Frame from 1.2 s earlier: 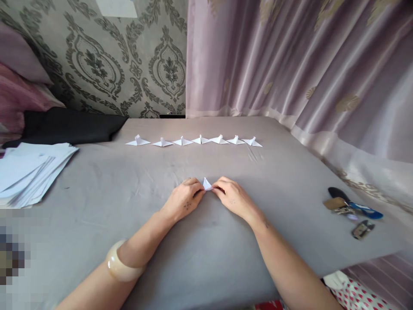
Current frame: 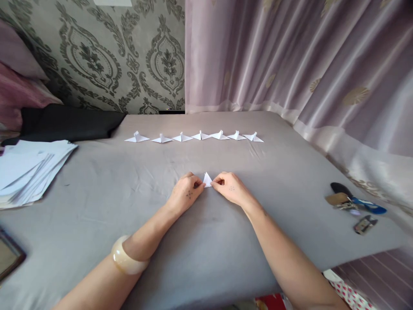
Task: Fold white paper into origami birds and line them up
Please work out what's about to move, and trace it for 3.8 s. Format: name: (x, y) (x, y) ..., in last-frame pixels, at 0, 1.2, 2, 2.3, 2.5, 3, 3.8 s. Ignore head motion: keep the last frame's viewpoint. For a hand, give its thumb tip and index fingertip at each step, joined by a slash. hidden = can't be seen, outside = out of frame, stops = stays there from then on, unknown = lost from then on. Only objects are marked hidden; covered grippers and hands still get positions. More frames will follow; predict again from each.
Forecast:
white origami bird: (207, 181) (208, 181) (211, 191) (210, 191) (210, 189) (209, 189) (203, 184)
left hand: (204, 184)/(201, 189) (197, 189)/(205, 189) (205, 192)/(206, 188) (204, 192)/(206, 188) (205, 192)/(206, 189) (209, 184)/(208, 186) (207, 178)/(205, 172)
right hand: (212, 183)/(213, 188) (224, 189)/(213, 190) (223, 194)/(214, 198) (217, 192)/(217, 188) (214, 191)/(212, 187) (211, 187)/(213, 191) (210, 181)/(206, 177)

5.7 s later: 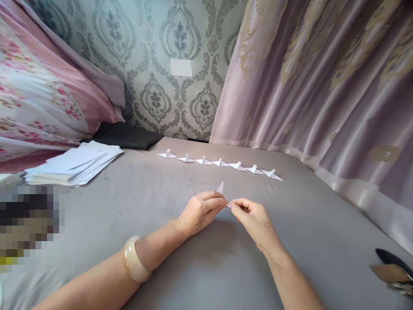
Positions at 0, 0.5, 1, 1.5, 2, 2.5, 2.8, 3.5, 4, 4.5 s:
white origami bird: (222, 193) (223, 201) (225, 201) (224, 204) (223, 211) (223, 221) (229, 214) (224, 212) stops
left hand: (225, 207)/(231, 206) (228, 204)/(230, 206) (230, 205)/(229, 208) (230, 201)/(229, 205) (226, 202)/(229, 204) (226, 213)/(230, 210) (224, 198)/(225, 196) (225, 206)/(223, 209) (226, 204)/(223, 206) (223, 207)/(229, 207)
right hand: (230, 203)/(229, 208) (230, 201)/(231, 209) (230, 203)/(236, 211) (231, 203)/(236, 211) (238, 198)/(235, 196) (234, 212)/(228, 214) (237, 200)/(236, 206) (232, 201)/(230, 207) (232, 205)/(228, 206) (229, 200)/(227, 211)

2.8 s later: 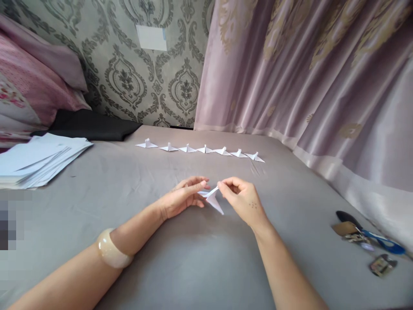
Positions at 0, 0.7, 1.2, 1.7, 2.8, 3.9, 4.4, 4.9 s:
white origami bird: (212, 198) (209, 197) (208, 195) (210, 194) (205, 199) (193, 179) (194, 183) (192, 182)
left hand: (207, 183)/(209, 182) (210, 191)/(208, 194) (210, 189)/(207, 192) (207, 192)/(213, 192) (212, 191)/(210, 195) (196, 176)/(196, 174) (193, 185)/(192, 180) (181, 185)/(189, 185)
right hand: (219, 184)/(219, 190) (215, 185)/(214, 191) (216, 190)/(212, 190) (213, 185)/(211, 196) (210, 189)/(213, 196) (215, 186)/(218, 192) (211, 191)/(209, 194) (198, 196)/(192, 188)

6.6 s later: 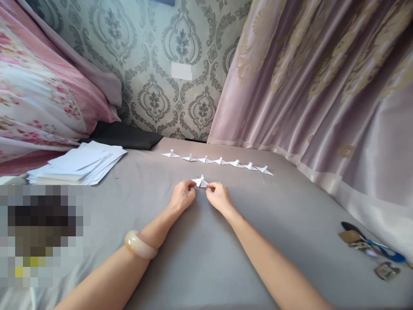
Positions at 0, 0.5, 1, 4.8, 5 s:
white origami bird: (201, 183) (203, 182) (169, 166) (153, 154) (153, 154)
small white paper square: hidden hidden hidden (73, 149) (78, 127)
left hand: (190, 190)/(196, 186) (201, 181)/(198, 184) (167, 165)/(165, 169) (78, 142)/(68, 149) (77, 124)/(72, 133)
right hand: (209, 190)/(206, 188) (216, 194)/(211, 193) (216, 195)/(210, 195) unknown

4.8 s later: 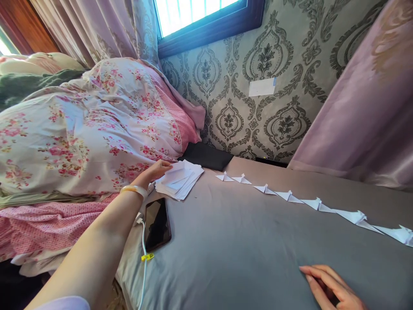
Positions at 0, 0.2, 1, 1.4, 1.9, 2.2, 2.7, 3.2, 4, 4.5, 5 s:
small white paper square: (174, 172) (179, 158) (344, 301) (350, 290) (345, 282) (334, 271) (343, 279) (344, 279) (343, 272) (327, 281) (334, 290)
left hand: (177, 168)/(172, 171) (179, 158)/(175, 161) (330, 250)/(332, 279) (329, 266)/(322, 264) (326, 265)/(315, 260) (314, 255)/(305, 250) (314, 255)/(305, 249) (316, 257)/(310, 251) (329, 267)/(331, 272) (292, 262)/(297, 251) (312, 290)/(312, 300)

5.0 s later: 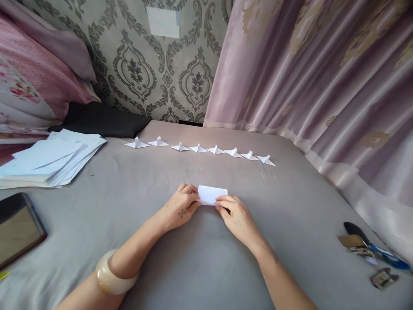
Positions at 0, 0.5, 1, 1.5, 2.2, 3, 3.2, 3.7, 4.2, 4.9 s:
left hand: (200, 202)/(201, 207) (200, 191)/(199, 197) (201, 190)/(198, 199) (200, 189)/(197, 198) (200, 190)/(196, 198) (200, 192)/(204, 194) (200, 194)/(203, 192) (195, 196)/(204, 192) (194, 196)/(204, 193) (206, 200)/(205, 201)
right hand: (220, 205)/(212, 206) (219, 192)/(221, 197) (218, 190)/(222, 198) (217, 191)/(223, 199) (221, 192)/(227, 200) (218, 198)/(216, 195) (210, 199)/(214, 198) (201, 197)/(213, 196) (213, 201)/(214, 199) (234, 205)/(231, 203)

